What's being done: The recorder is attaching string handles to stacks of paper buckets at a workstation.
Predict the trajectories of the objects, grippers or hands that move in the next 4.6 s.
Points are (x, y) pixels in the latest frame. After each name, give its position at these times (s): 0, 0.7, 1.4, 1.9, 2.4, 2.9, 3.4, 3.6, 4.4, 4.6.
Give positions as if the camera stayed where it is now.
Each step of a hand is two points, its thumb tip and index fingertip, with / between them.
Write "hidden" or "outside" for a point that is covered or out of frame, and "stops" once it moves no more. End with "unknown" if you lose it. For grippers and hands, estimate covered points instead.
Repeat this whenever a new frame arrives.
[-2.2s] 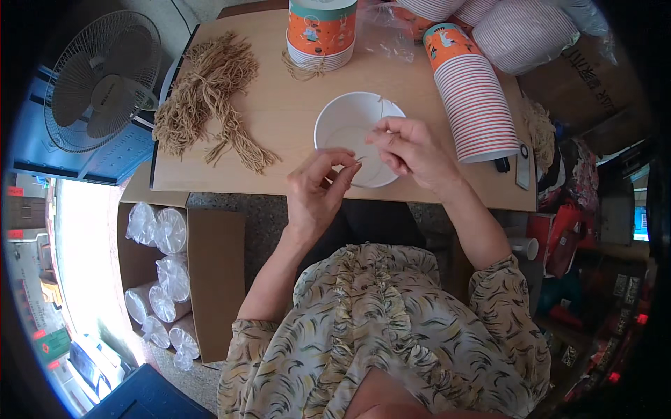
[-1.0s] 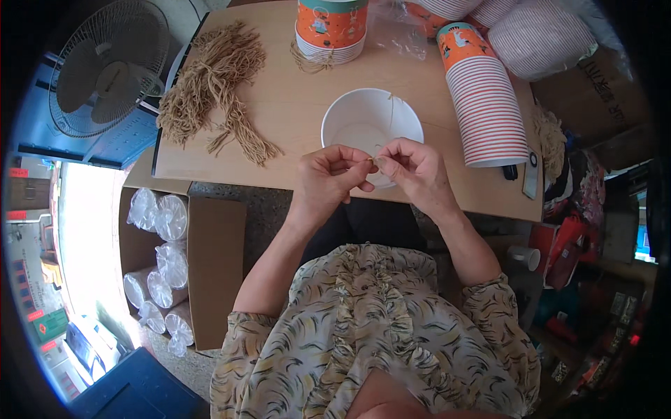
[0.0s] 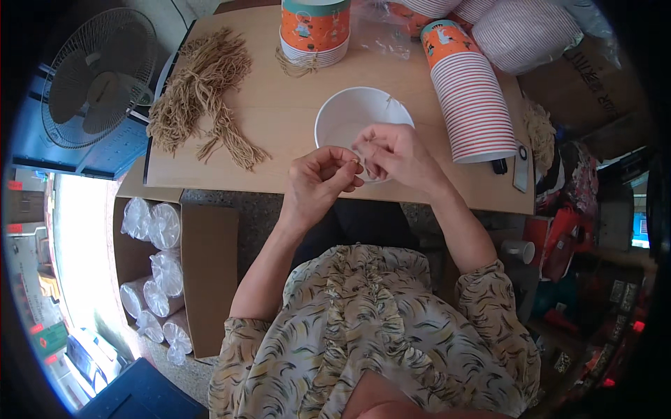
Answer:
orange paper bucket: (363, 128) (371, 133) (374, 132) stops
right hand: (367, 140)/(360, 141) (370, 160)/(373, 160) (367, 159)/(370, 161) (369, 154)/(370, 160) (374, 150)/(373, 157) (373, 152)/(374, 160) (370, 158)/(371, 160) (379, 148)/(377, 151) (369, 157)/(369, 160) (376, 153)/(372, 154)

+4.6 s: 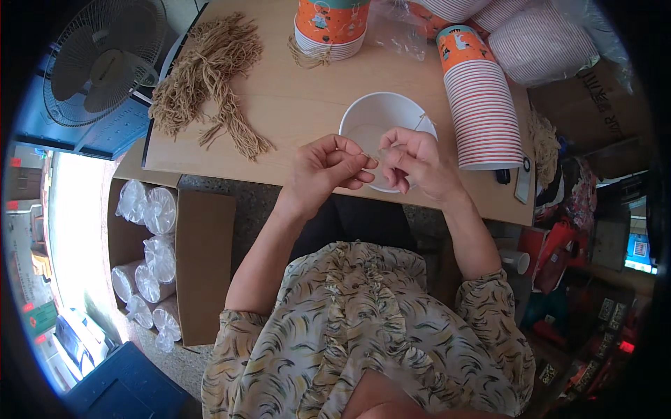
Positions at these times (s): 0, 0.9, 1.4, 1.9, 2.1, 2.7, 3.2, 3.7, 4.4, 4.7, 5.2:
orange paper bucket: (387, 134) (386, 136) (387, 135) (385, 136) (390, 135) (389, 144) (374, 98) (427, 54) outside outside outside
tan twine string: (374, 156) (375, 158) (375, 157) (378, 152) (384, 148) (421, 134) (388, 89) (342, 39) outside (295, 12) (302, 50)
left hand: (360, 154)/(360, 156) (364, 161)/(369, 158) (363, 165)/(369, 155) (365, 164)/(371, 152) (373, 159)/(378, 154) (373, 186)/(370, 183) (307, 131)/(315, 127) (310, 88)/(323, 73) outside (269, 3)/(285, 2) (279, 27)/(285, 28)
right hand: (384, 153)/(380, 154) (384, 150)/(381, 159) (384, 146)/(381, 155) (391, 136)/(385, 143) (387, 142)/(384, 148) (429, 125)/(429, 130) (431, 123)/(452, 50) (461, 97)/(457, 55) outside outside outside

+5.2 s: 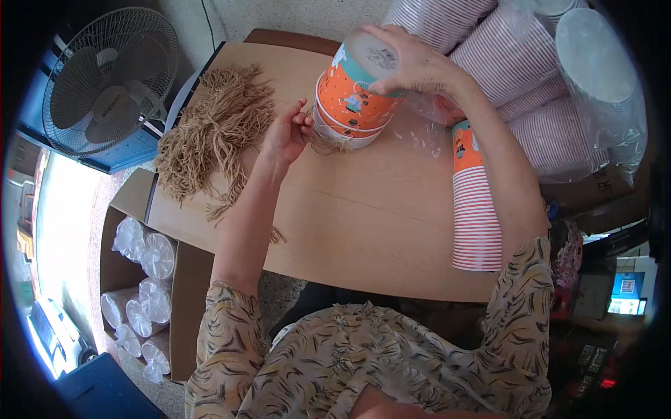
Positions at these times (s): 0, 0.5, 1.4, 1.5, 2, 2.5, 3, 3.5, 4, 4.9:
orange paper bucket: hidden hidden hidden hidden (479, 263) (489, 260) (475, 262) (462, 308) (403, 301) (406, 213)
long stack of nested paper buckets: (475, 201) (475, 201) (482, 204) (483, 204) (487, 206) (487, 200) (478, 201) (495, 209) stops
left hand: (298, 101)/(305, 101) (302, 111)/(308, 112) (297, 118)/(296, 109) (307, 141)/(307, 134) (467, 255)/(471, 251) (480, 261)/(481, 255) (471, 261)/(471, 254) (413, 234)/(416, 229) (251, 173)/(242, 179) (327, 281)/(330, 280)
right hand: (378, 87)/(370, 29) (372, 94)/(362, 38) (358, 101)/(368, 50) (357, 114)/(377, 70) (489, 264)/(484, 256) (488, 257)/(482, 249) (480, 257)/(475, 249) (479, 314)/(479, 311) (442, 300)/(443, 306) (397, 255)/(404, 253)

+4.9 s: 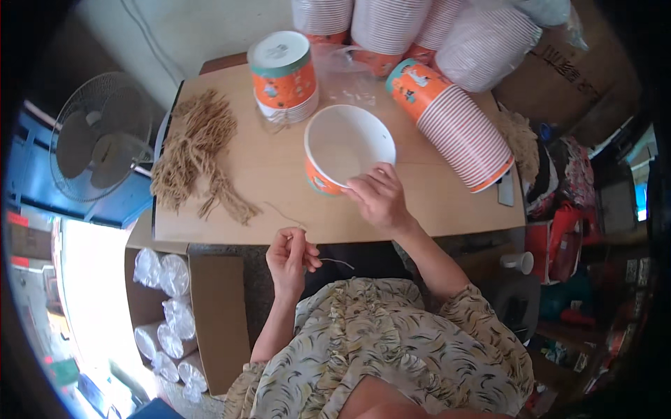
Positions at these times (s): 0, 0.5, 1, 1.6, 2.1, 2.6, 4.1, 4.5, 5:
orange paper bucket: (348, 150) (333, 138) (333, 138) (333, 138) (333, 138) (333, 138) (353, 225) (354, 226) (349, 229)
tan twine string: (306, 239) (298, 228) (325, 235) (334, 216) (341, 227) (364, 219) (339, 169) (337, 166) (327, 174)
left hand: (298, 232)/(303, 233) (304, 238)/(309, 235) (271, 208)/(275, 204) (271, 193)/(276, 189) (308, 202)/(312, 199) (354, 210)/(355, 207) (328, 226)/(333, 220) (322, 224)/(331, 212) (323, 218)/(324, 219)
right hand: (352, 188)/(355, 183) (323, 253)/(316, 260) (371, 239)/(370, 251) (413, 240)/(413, 250) (404, 240)/(406, 229) (373, 218)/(364, 215) (341, 172)/(345, 168) (339, 168)/(343, 166) (330, 176)/(333, 172)

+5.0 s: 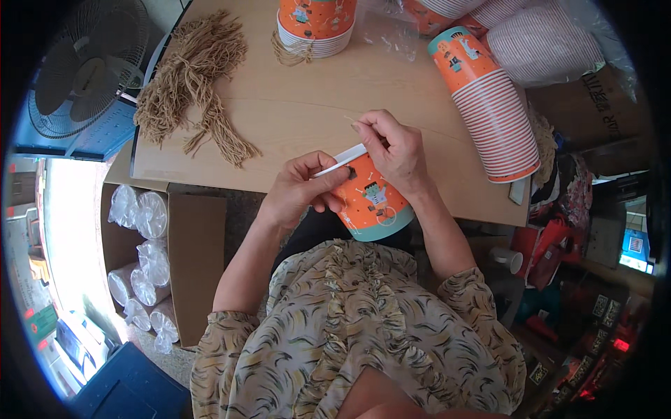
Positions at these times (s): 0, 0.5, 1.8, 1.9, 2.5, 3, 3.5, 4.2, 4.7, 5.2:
orange paper bucket: (366, 193) (343, 172) (324, 133) (332, 150) (344, 162) (347, 151) (324, 131) (335, 115) (346, 114) (346, 114)
tan twine string: (355, 124) (369, 119) (361, 176) (353, 190) (353, 199) (347, 199) (358, 179) (366, 181) (378, 168) (388, 161)
left hand: (340, 174)/(340, 176) (323, 192)/(328, 179) (315, 192)/(318, 184) (316, 211)/(323, 202) (321, 219)/(330, 213) (323, 211)/(337, 200) (323, 193)/(346, 180) (316, 168)/(337, 158) (377, 161)/(376, 172) (381, 154)/(377, 171)
right hand: (359, 127)/(363, 123) (377, 129)/(377, 126) (371, 168)/(374, 169) (362, 181)/(367, 183) (360, 194)/(367, 194) (358, 193)/(361, 190) (373, 180)/(370, 161) (360, 213)/(367, 217) (391, 164)/(387, 171) (398, 166)/(397, 154)

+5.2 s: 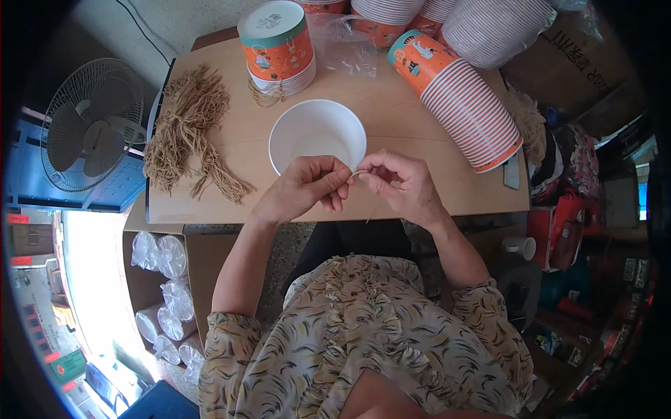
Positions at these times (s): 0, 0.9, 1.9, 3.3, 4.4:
tan twine string: (355, 175) (343, 178) (337, 178) (343, 175) (341, 184)
left hand: (346, 170)/(348, 186) (337, 188)/(340, 181) (330, 176)/(334, 179) (336, 180)/(339, 177) (335, 185)/(334, 185)
right hand: (366, 177)/(364, 167) (351, 171)/(353, 173) (347, 187)/(346, 176) (348, 174)/(347, 180) (344, 186)/(343, 183)

